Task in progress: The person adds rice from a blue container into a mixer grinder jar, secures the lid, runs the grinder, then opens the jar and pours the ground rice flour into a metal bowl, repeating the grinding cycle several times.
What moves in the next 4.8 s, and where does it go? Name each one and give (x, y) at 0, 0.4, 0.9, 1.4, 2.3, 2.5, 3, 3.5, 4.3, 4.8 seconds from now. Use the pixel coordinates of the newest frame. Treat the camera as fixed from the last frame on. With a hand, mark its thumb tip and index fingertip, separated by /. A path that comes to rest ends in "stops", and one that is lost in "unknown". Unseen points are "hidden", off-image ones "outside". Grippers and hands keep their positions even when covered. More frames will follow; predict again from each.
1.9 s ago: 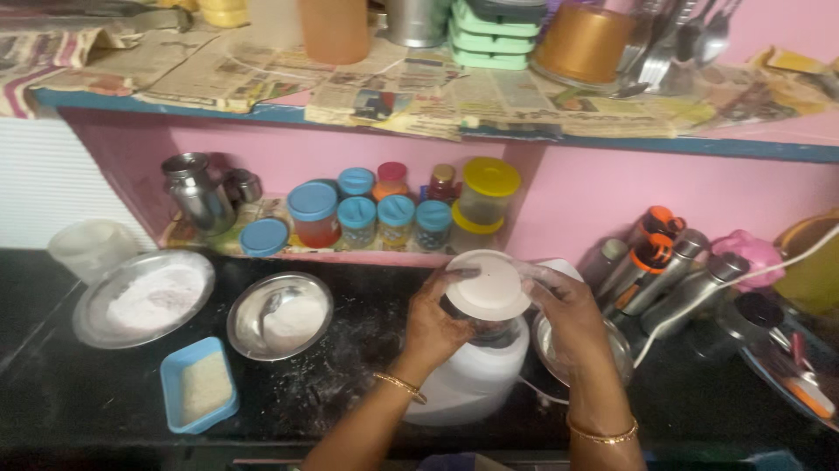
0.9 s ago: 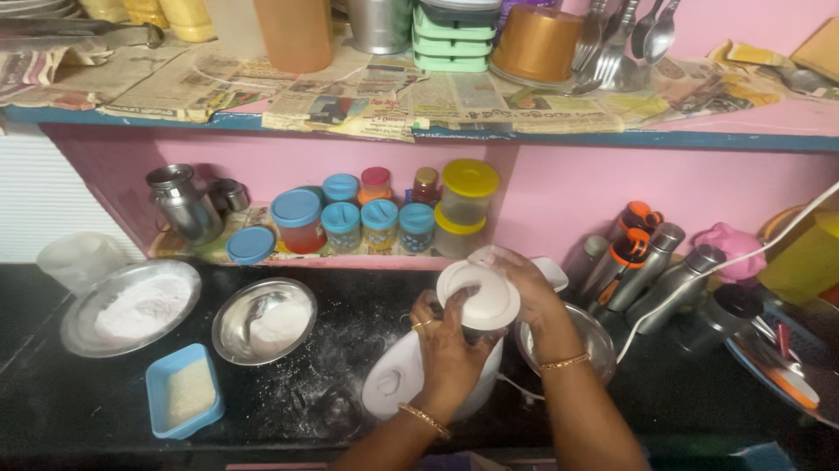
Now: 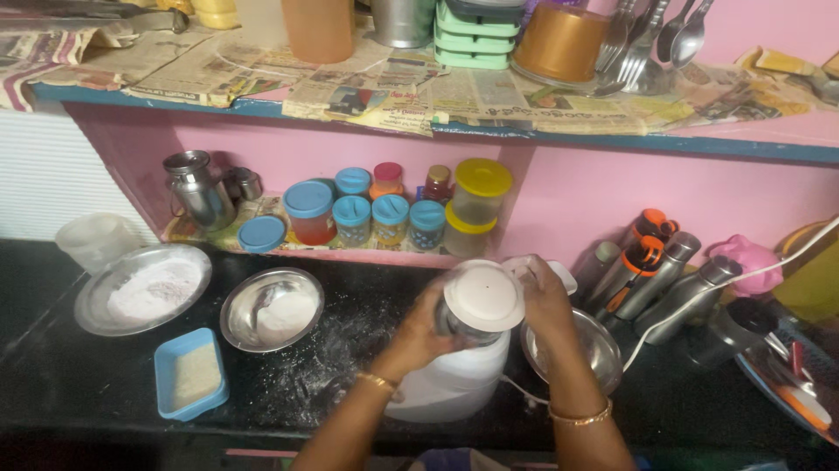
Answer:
left hand: (472, 341)/(450, 279) (392, 371)/(393, 363) (386, 377)/(392, 369) (393, 353)/(405, 351) (451, 295)/(463, 272) (452, 295)/(462, 272) (448, 307)/(457, 280) (390, 381)/(394, 370) stops
right hand: (518, 271)/(506, 262) (453, 298)/(456, 263) (456, 299)/(458, 266) (457, 301)/(459, 269) (462, 305)/(478, 262) stops

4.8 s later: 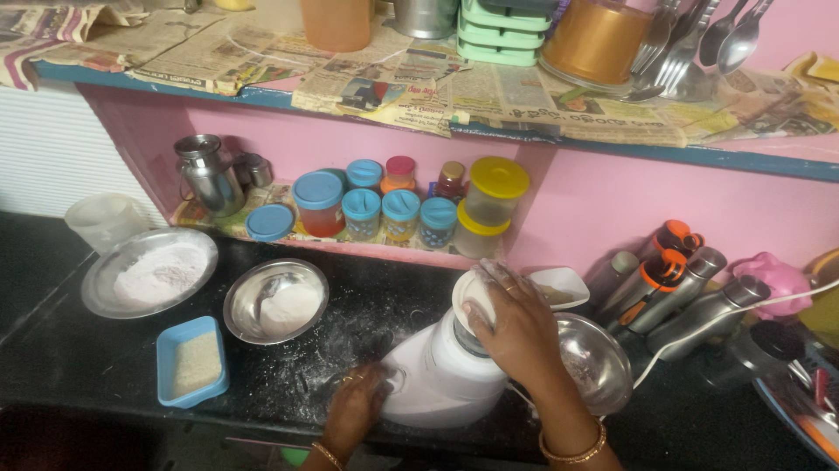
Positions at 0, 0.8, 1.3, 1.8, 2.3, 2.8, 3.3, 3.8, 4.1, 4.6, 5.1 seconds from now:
left hand: (390, 387)/(393, 375) (417, 353)/(411, 328) (499, 299)/(496, 271) (496, 305)/(496, 276) (492, 308)/(493, 275) (449, 328)/(448, 290) (394, 384)/(391, 371) (452, 323)/(451, 290) (470, 307)/(477, 271) (466, 310)/(474, 275) (447, 318)/(458, 264)
right hand: (468, 307)/(481, 270) (469, 306)/(482, 269) (494, 299)/(494, 269) (495, 304)/(494, 277) (500, 312)/(497, 285) (492, 301)/(491, 273) (489, 301)/(489, 270) (490, 301)/(490, 272) (492, 302)/(493, 273) (483, 306)/(491, 278) (464, 341)/(484, 289)

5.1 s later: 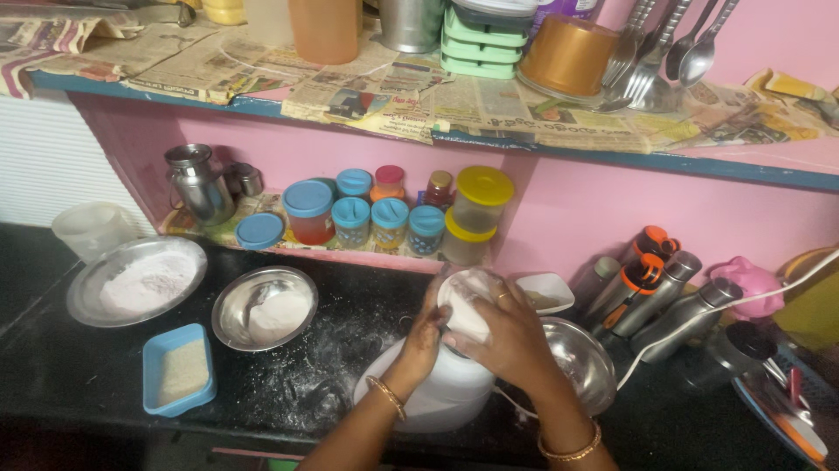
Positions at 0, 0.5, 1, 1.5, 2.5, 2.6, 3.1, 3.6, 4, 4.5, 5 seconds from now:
small steel grinder jar: (459, 343) (475, 313) (472, 314) (464, 310) (269, 399) (260, 401) (233, 360) (276, 347) (264, 344) (251, 350) (283, 349)
round white jar lid: (469, 304) (485, 275) (479, 272) (481, 260) (353, 330) (344, 329) (333, 327) stops
steel bowl of rice flour: (264, 307) (264, 307) (264, 307) (264, 307) (264, 307) (264, 307) (266, 321) (229, 379) stops
left hand: (433, 318)/(444, 268) (484, 347)/(447, 271) (501, 354)/(447, 274) (501, 340)/(432, 274) (300, 419)/(233, 375) (292, 419)/(224, 377) (269, 384)/(198, 336) (287, 376)/(263, 313) (269, 356)/(245, 316) (219, 330)/(219, 322) (269, 336)/(249, 318)
right hand: (449, 342)/(468, 291) (494, 282)/(483, 258) (490, 280)/(484, 253) (523, 258)/(497, 234) (372, 328)/(392, 314) (357, 325)/(376, 304) (304, 373)/(300, 364) (282, 329)/(279, 327) (278, 337)/(266, 339) (302, 358)/(283, 346) (328, 371)/(330, 349)

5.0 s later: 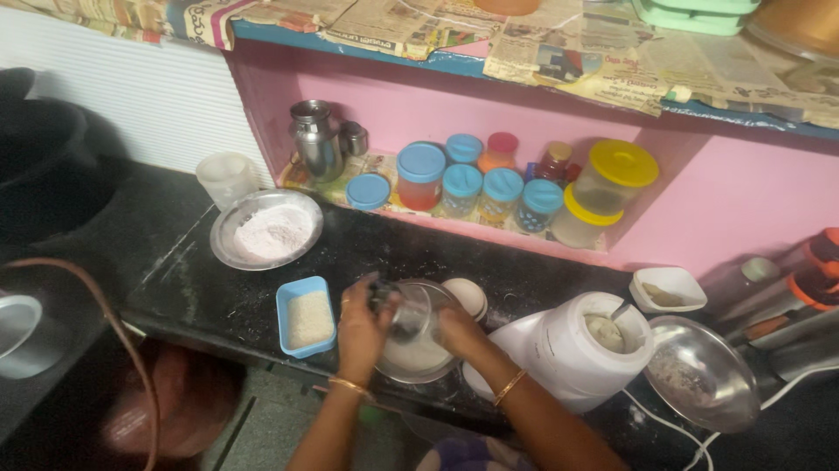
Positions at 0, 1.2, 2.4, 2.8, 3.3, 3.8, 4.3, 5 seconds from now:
small steel grinder jar: (401, 311) (382, 327) (387, 323) (433, 304) (449, 327) (432, 355) (426, 358) (427, 363)
round white jar lid: (465, 300) (465, 300) (465, 300) (465, 300) (465, 300) (452, 299) (456, 300) (429, 348)
steel bowl of rice flour: (417, 336) (417, 336) (417, 336) (407, 345) (381, 288) (377, 280) stops
left hand: (396, 298)/(374, 277) (337, 331)/(356, 315) (352, 341)/(366, 327) (437, 385)/(414, 355) (389, 337)/(401, 319) (404, 346)/(398, 335) (398, 346)/(402, 348) (396, 350)/(402, 350)
right hand: (433, 337)/(435, 316) (405, 314)/(400, 298) (398, 312)/(388, 306) (435, 316)/(436, 299) (450, 348)/(450, 344) (450, 314)/(451, 301) (469, 283)/(475, 272) (426, 393)/(433, 345)

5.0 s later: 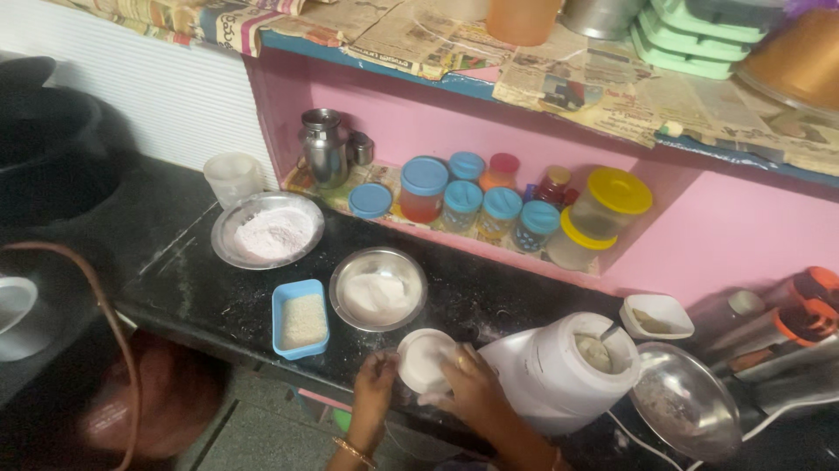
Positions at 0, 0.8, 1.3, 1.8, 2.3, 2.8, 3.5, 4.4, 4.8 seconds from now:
small steel grinder jar: (422, 375) (536, 353) (703, 366) (722, 368) (691, 365) (687, 360) (670, 367) (690, 373) (690, 373)
round white jar lid: (427, 360) (521, 318) (663, 313) (653, 314) (638, 315) (635, 311) (627, 325) (635, 320) (632, 320)
left hand: (393, 360)/(398, 362) (468, 308)/(468, 298) (604, 296)/(600, 277) (630, 301)/(606, 276) (589, 286)/(597, 273) (582, 289)/(587, 277) (590, 281)/(599, 281) (493, 345)/(494, 338) (475, 371)/(488, 368)
right hand: (421, 405)/(431, 358) (505, 361)/(520, 304) (643, 356)/(661, 300) (641, 362)/(655, 302) (630, 358)/(649, 306) (650, 360)/(648, 302) (643, 372)/(655, 314) (609, 326)/(615, 292) (609, 327)/(616, 295)

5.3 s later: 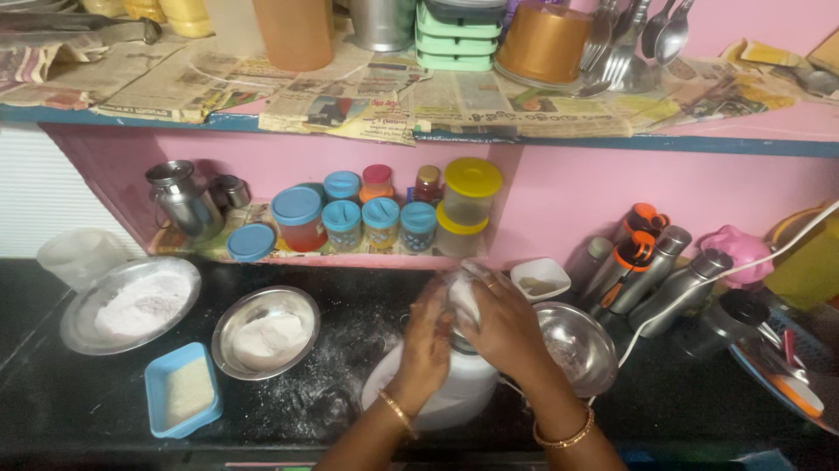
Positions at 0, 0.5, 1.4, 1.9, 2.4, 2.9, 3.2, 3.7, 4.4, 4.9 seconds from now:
left hand: (445, 317)/(446, 282) (454, 318)/(462, 276) stops
right hand: (459, 312)/(466, 273) (475, 305)/(478, 280) stops

